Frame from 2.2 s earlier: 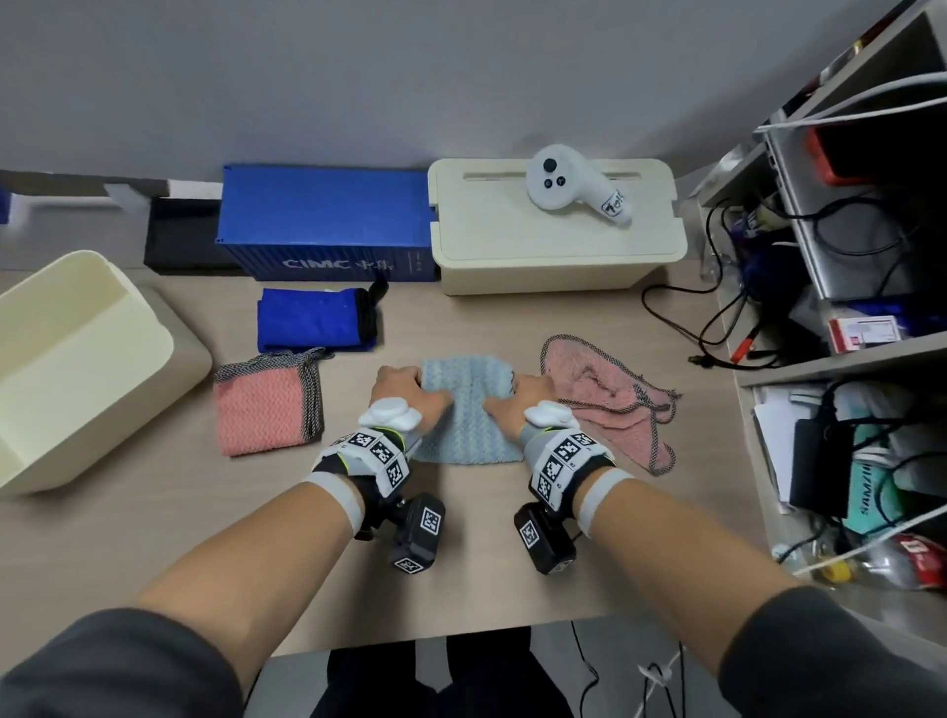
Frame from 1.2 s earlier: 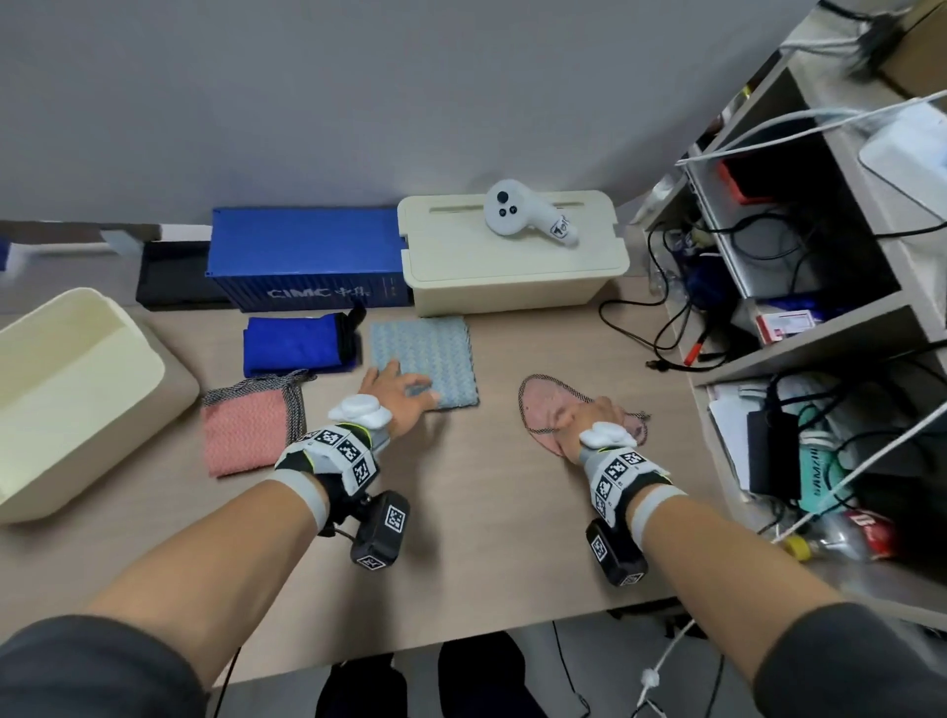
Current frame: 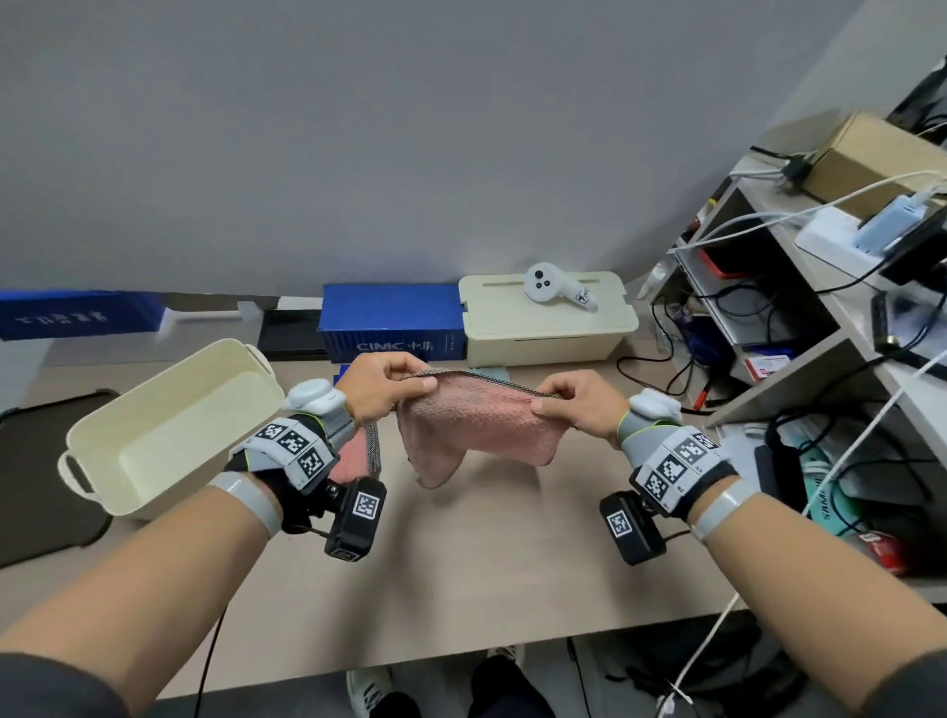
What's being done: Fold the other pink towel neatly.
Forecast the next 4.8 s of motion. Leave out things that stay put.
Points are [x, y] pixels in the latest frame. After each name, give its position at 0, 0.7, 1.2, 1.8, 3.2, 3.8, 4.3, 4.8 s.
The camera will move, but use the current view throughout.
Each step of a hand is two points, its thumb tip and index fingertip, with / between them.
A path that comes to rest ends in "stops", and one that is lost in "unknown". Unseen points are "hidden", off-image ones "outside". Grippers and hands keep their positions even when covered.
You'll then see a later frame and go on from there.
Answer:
pink towel with gray trim: [476, 423] [453, 445] [465, 427] [483, 548] [492, 537] [518, 539] [523, 532] [523, 516]
left hand: [435, 380]/[434, 377] [427, 455]/[408, 455] [409, 395]/[410, 376] [398, 563]/[412, 545] [447, 567]/[437, 574] [485, 578]/[473, 566] [472, 587]/[497, 556] [502, 492]/[482, 499]
right hand: [530, 409]/[536, 407] [508, 371]/[512, 388] [581, 388]/[575, 392] [566, 552]/[570, 561] [522, 555]/[531, 572] [530, 572]/[544, 529] [547, 585]/[537, 567] [540, 494]/[547, 504]

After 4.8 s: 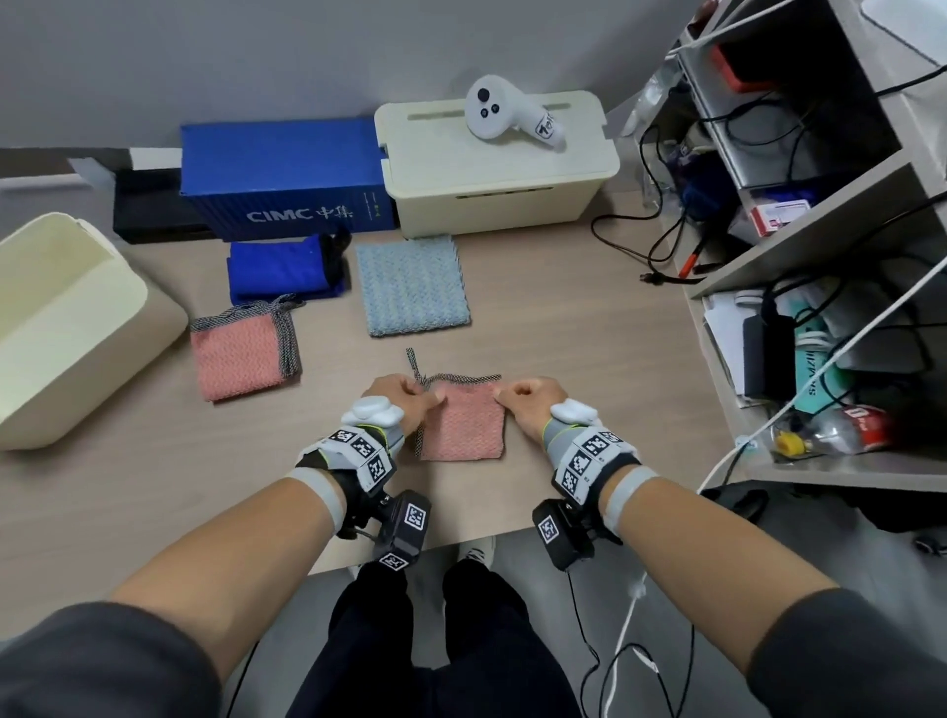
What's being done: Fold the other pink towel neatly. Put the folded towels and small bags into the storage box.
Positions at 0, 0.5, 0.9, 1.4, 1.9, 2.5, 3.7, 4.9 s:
pink towel with gray trim: [463, 420] [468, 420] [451, 381] [362, 391] [225, 335] [237, 341] [240, 353] [240, 353]
cream storage box with handles: [74, 326] [74, 326] [74, 326] [74, 326] [74, 326] [74, 326] [25, 336] [427, 412]
left hand: [446, 390]/[424, 399] [452, 424]/[431, 427] [462, 410]/[448, 382] [314, 371]/[308, 381] [184, 324]/[173, 303] [202, 349]/[202, 360] outside [342, 291]/[334, 303]
right hand: [491, 390]/[500, 400] [484, 417]/[482, 404] [456, 362]/[450, 389] [365, 327]/[362, 359] [252, 324]/[257, 316] [274, 337]/[295, 314] [150, 298]/[139, 297] [488, 291]/[502, 313]

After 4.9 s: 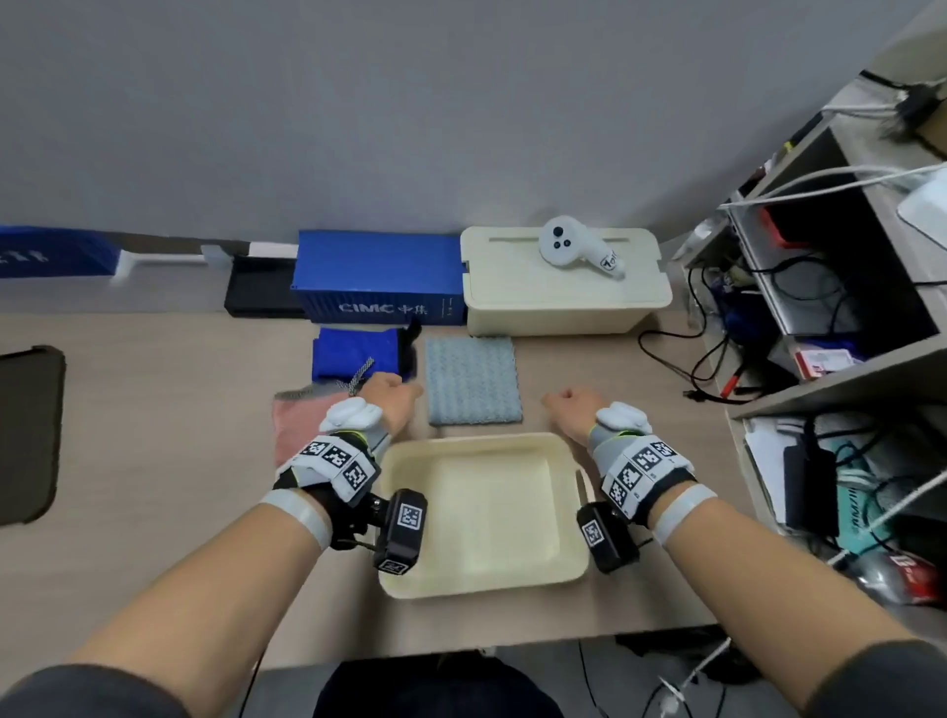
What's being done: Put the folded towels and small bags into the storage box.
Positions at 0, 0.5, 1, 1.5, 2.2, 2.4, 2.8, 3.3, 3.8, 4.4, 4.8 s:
light blue towel: [472, 380] [469, 373] [482, 369] [504, 505] [517, 511] [484, 500] stops
pink towel with gray trim: [302, 420] [302, 420] [302, 420] [302, 420] [302, 420] [302, 420] [302, 420] [321, 428] [312, 417] [505, 513] [510, 520]
left hand: [418, 382]/[405, 389] [455, 369]/[437, 380] [457, 356]/[457, 354] [485, 485]/[477, 492] [492, 491]/[476, 488] [467, 463]/[467, 465] [285, 414]/[285, 416] [314, 403]/[305, 414] [300, 392]/[316, 388] [481, 502]/[478, 488] [479, 486]/[472, 471]
right hand: [546, 397]/[555, 415] [484, 373]/[509, 386] [503, 380]/[506, 362] [530, 499]/[531, 499] [514, 499]/[523, 479] [517, 471]/[514, 477] [350, 400]/[345, 405] [327, 413]/[347, 416] [327, 413]/[332, 402] [524, 497]/[530, 476] [527, 499]/[532, 475]

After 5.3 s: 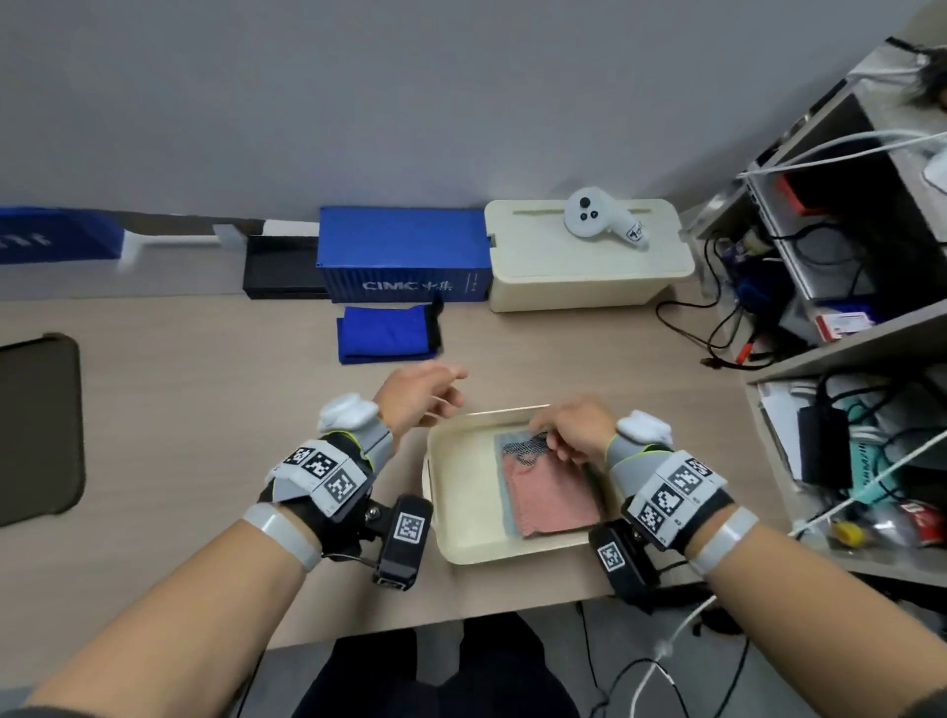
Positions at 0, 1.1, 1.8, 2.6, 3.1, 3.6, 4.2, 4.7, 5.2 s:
small blue fabric bag: [388, 333] [388, 333] [388, 331] [407, 332] [508, 402] [487, 480] [471, 485] [476, 494] [358, 407]
left hand: [453, 371]/[466, 378] [529, 521]/[513, 440] [354, 329]/[337, 326] [384, 314]/[381, 311] [502, 407]/[495, 401] [507, 483]/[501, 480] [473, 494]/[472, 500] [483, 485]/[486, 488] [447, 466]/[448, 478]
right hand: [539, 420]/[541, 437] [565, 486]/[565, 470] [447, 325]/[450, 333] [419, 330]/[422, 323] [538, 394]/[535, 367] [498, 461]/[495, 438] [477, 479]/[479, 435] [487, 470]/[492, 478] [587, 457]/[587, 457]

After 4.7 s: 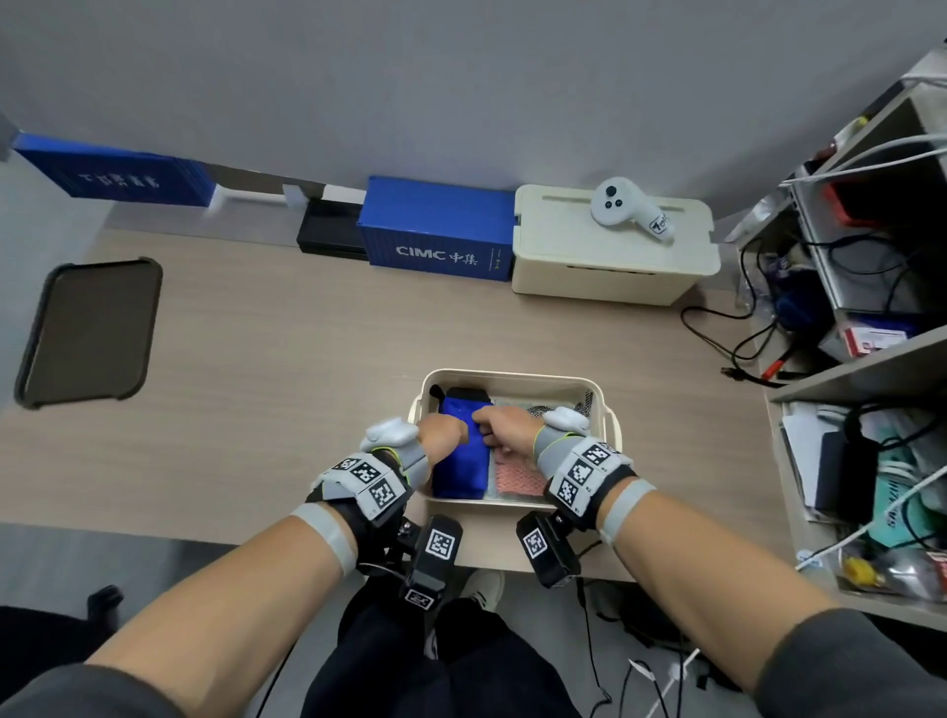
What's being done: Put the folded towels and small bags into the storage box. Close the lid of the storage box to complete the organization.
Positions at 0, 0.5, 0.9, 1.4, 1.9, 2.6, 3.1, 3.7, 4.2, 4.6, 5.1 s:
small blue fabric bag: [462, 447] [392, 383] [392, 383] [392, 383] [392, 383] [392, 383] [392, 383] hidden hidden hidden hidden
cream storage box with handles: [515, 438] [512, 440] [393, 372] [302, 329] [273, 326] [273, 326] [273, 326] [273, 326] [273, 326] [273, 326] [258, 328]
dark gray box lid: [90, 332] [90, 332] [90, 332] [90, 332] [96, 332] [96, 282] [255, 267] [340, 328] [340, 337] [341, 344] [307, 321]
left hand: [465, 433]/[465, 432] [432, 406]/[434, 420] [317, 337]/[330, 356] [230, 298]/[242, 319] [46, 349]/[25, 350] outside [133, 224]/[137, 214] [240, 298]/[249, 279] [250, 308]/[254, 285] [254, 328]/[260, 300] [219, 328]/[224, 326]
right hand: [472, 421]/[474, 427] [568, 423]/[576, 432] [462, 358]/[463, 361] [366, 311]/[400, 320] [133, 318]/[119, 322] [104, 307]/[104, 305] [333, 260]/[323, 270] [396, 368]/[395, 383] [399, 381]/[398, 384] [395, 384]/[395, 379] [371, 343]/[359, 327]

